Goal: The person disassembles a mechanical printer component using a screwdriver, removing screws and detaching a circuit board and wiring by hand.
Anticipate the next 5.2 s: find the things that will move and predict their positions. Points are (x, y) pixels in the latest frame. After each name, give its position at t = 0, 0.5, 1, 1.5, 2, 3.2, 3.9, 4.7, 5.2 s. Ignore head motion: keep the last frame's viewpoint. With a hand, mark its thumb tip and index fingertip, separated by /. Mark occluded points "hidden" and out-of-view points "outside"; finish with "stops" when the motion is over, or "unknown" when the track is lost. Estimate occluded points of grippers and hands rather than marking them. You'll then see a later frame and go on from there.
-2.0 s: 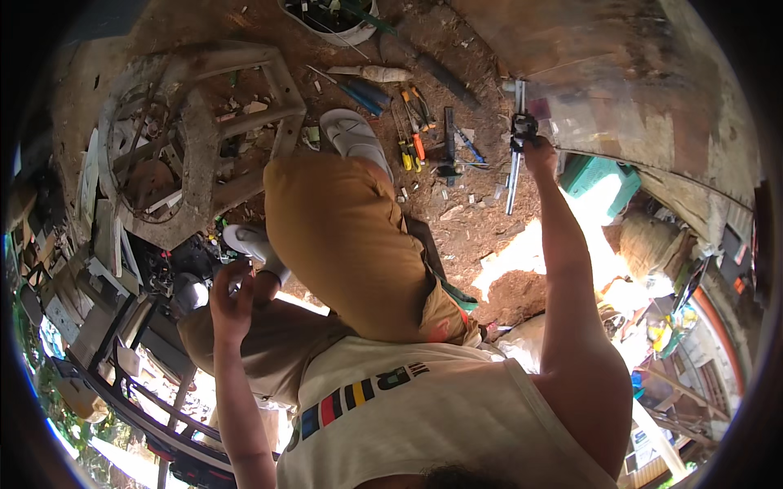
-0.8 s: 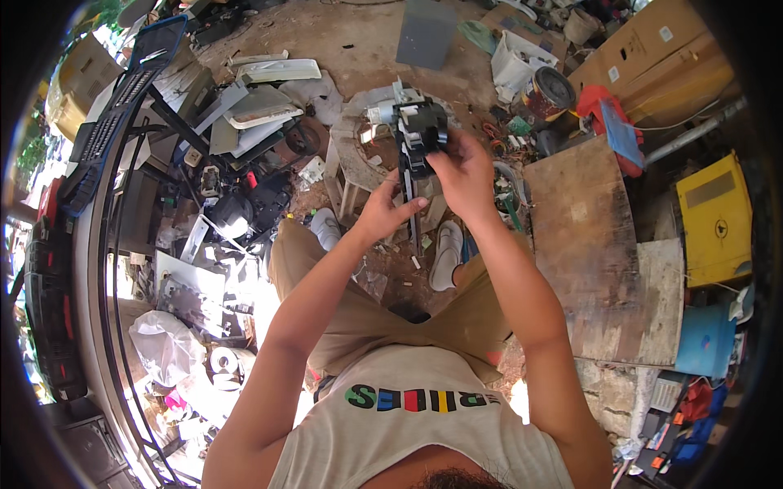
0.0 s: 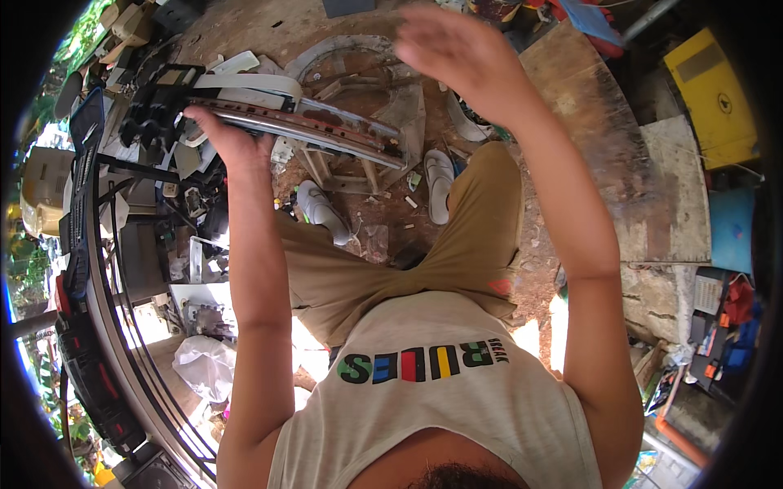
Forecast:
printer carriage rail assembly: (263, 119) (292, 119) (305, 123) (314, 130) (320, 136) (326, 142) (339, 147) (279, 132) (274, 136)
left hand: (183, 109)/(218, 73) (181, 121)/(217, 73) (215, 112)/(239, 87) (238, 127)/(259, 106) (244, 131)/(266, 111) (269, 136)/(292, 122) (269, 138)/(290, 127) (255, 124)/(264, 124) (256, 122)/(265, 122)
right hand: (386, 59)/(389, 20) (422, 184)/(432, 130) (408, 173)/(426, 129) (395, 166)/(410, 125) (393, 163)/(399, 116) (385, 155)/(399, 123) (391, 157)/(397, 123) (493, 260)/(495, 268) (495, 234)/(495, 242)

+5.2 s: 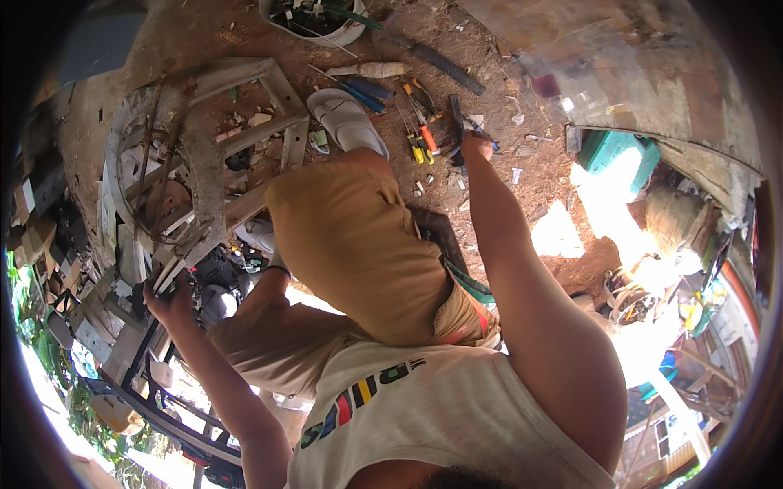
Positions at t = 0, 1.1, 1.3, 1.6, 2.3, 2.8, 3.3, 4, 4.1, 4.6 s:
printer carriage rail assembly: (169, 263) (106, 331) (141, 348) (155, 370) (173, 333) (200, 307) (215, 213) (182, 205) (131, 250) (141, 255)
black-handled screwdriver: (465, 150) hidden (107, 416) (139, 423) (539, 311) (360, 456) (431, 291) (525, 144) (522, 131) (524, 190)
left hand: (148, 279)/(153, 265) (123, 313)/(125, 264) (158, 351)/(154, 298) (169, 342)/(109, 355) (199, 313)/(159, 334) (281, 309)/(220, 321) (348, 252)/(240, 268) (154, 215)/(169, 189) (138, 254)/(137, 240) (140, 268)/(131, 234)
right hand: (461, 128)/(466, 134) (116, 411)/(90, 400) (131, 391)/(107, 378) (170, 394)/(147, 390) (542, 272)/(494, 166) (333, 397)/(279, 381) (374, 239)/(393, 183) (461, 108)/(461, 21) (471, 96)/(477, 5) (441, 136)/(456, 34)

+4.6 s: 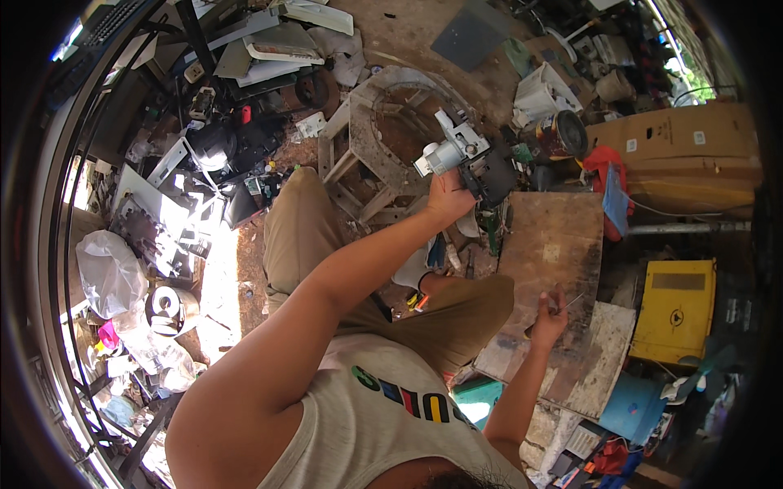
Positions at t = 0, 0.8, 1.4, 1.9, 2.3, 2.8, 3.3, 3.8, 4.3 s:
printer carriage rail assembly: (465, 161) (439, 179) (444, 178) (458, 173) (457, 175) (455, 179) (458, 184) stops
black-handled screwdriver: (551, 313) (533, 292) (528, 221) (557, 195) (572, 236) (544, 214) (542, 226) stops
left hand: (476, 171)/(476, 158) (422, 132)/(436, 145) (397, 152)/(416, 170) (487, 199)/(479, 170) (490, 204)/(482, 176) (486, 213)/(481, 183) (486, 218)/(481, 189) (488, 221)/(483, 195) (493, 222)/(489, 198)
right hand: (544, 295)/(558, 286) (501, 282)/(533, 248) (495, 216)/(508, 200) (537, 210)/(549, 187) (585, 245)/(589, 244) (564, 247)/(544, 204) (559, 248)/(538, 218) (563, 237)/(539, 221) (571, 241)/(550, 231)

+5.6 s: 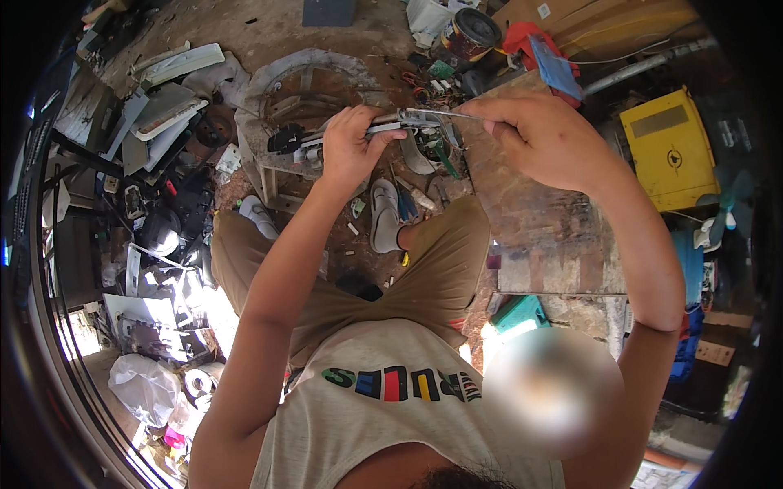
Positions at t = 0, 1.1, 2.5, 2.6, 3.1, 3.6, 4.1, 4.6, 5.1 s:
black-handled screwdriver: (471, 117) (461, 120) (503, 129) (482, 138) (455, 133) (445, 133) (448, 136) (443, 128) (441, 172)
left hand: (404, 136)/(382, 118) (404, 132)/(381, 116) (404, 124)/(381, 109) (398, 123)/(374, 108) (387, 124)/(365, 109) (397, 127)/(372, 111) (401, 130)/(377, 115) (402, 127)/(379, 113) (401, 114)/(382, 100)
right hand: (494, 121)/(468, 107) (478, 123)/(464, 116) (503, 140)/(497, 123) (487, 150)/(481, 131) (461, 142)/(450, 123) (468, 152)/(450, 135) (470, 151)/(456, 142) (466, 148)/(455, 134) (440, 165)/(435, 158)

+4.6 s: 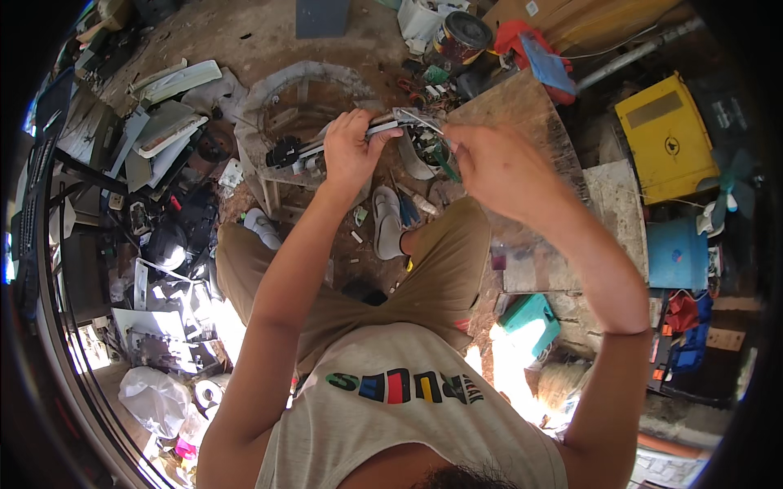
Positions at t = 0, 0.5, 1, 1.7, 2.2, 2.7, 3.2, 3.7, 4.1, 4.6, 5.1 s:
printer carriage rail assembly: (343, 137) (343, 129) (345, 125) (346, 151) (333, 142) (265, 149) (279, 130) (252, 142) (270, 139) (266, 141) (272, 137)
black-handled screwdriver: (438, 131) (440, 175) (459, 87) (452, 142) (523, 173) (444, 308) hidden hidden hidden hidden hidden
flat dark metal bar tool: hidden hidden hidden hidden hidden (433, 272) (436, 271) (569, 207) (381, 188) (366, 180) (378, 190)
left hand: (400, 132)/(377, 120) (398, 120)/(379, 107) (399, 122)/(377, 107) (320, 161)/(355, 164) (321, 126)/(329, 116) (233, 110)/(243, 101) (262, 106)/(267, 96) (256, 149)/(259, 132) (278, 133)/(267, 118) (285, 134)/(279, 130) (286, 130)/(278, 124)
right hand: (461, 149)/(450, 136) (439, 168)/(434, 161) (434, 111)/(438, 80) (426, 159)/(423, 136) (506, 166)/(507, 153) (447, 290)/(454, 290) (426, 286)/(430, 291) (546, 228)/(540, 222) (383, 206)/(384, 206) (370, 198)/(373, 209) (375, 204)/(378, 209)

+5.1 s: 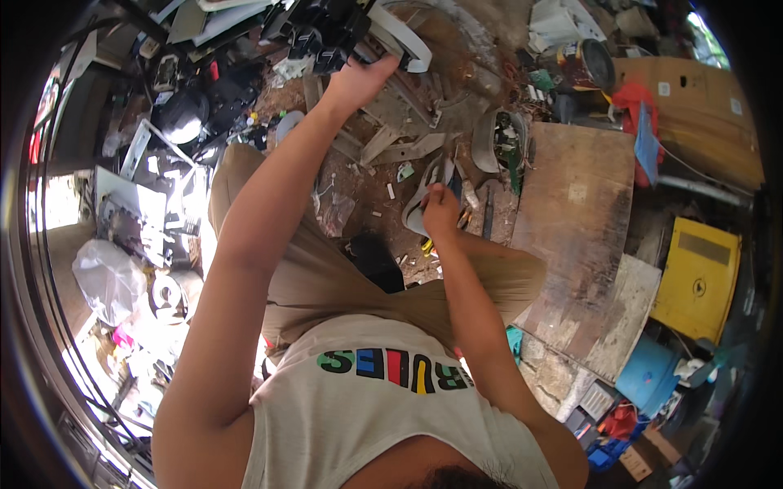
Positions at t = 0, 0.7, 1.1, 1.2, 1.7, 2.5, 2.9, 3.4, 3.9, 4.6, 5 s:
printer carriage rail assembly: (367, 51) (340, 54) (337, 56) (337, 55) (337, 56) (321, 58) (332, 41) (374, 11) (374, 3) (462, 52) (448, 82)
flat dark metal bar tool: (445, 165) (483, 122) (454, 137) (469, 130) (466, 117) hidden hidden hidden hidden hidden hidden
long metal guide rod: hidden hidden hidden hidden hidden (356, 78) (381, 57) (419, 42) hidden hidden hidden
left hand: (389, 53)/(382, 42) (354, 51)/(352, 44) (350, 52)/(347, 48) (348, 50)/(346, 46) (343, 52)/(335, 44) (335, 42)/(336, 36) (370, 37)/(348, 29) (395, 41)/(363, 17) (401, 61)/(351, 13) (446, 121)/(397, 25) (461, 90)/outside
right hand: (438, 179)/(436, 184) (467, 150)/(450, 153) (448, 164)/(438, 169) (457, 159)/(443, 160) (462, 144)/(460, 151) (432, 90)/(441, 72) (411, 90)/(421, 84) (446, 91)/(447, 92) (448, 100)/(469, 71) (470, 96)/(522, 59) (454, 110)/(502, 68)

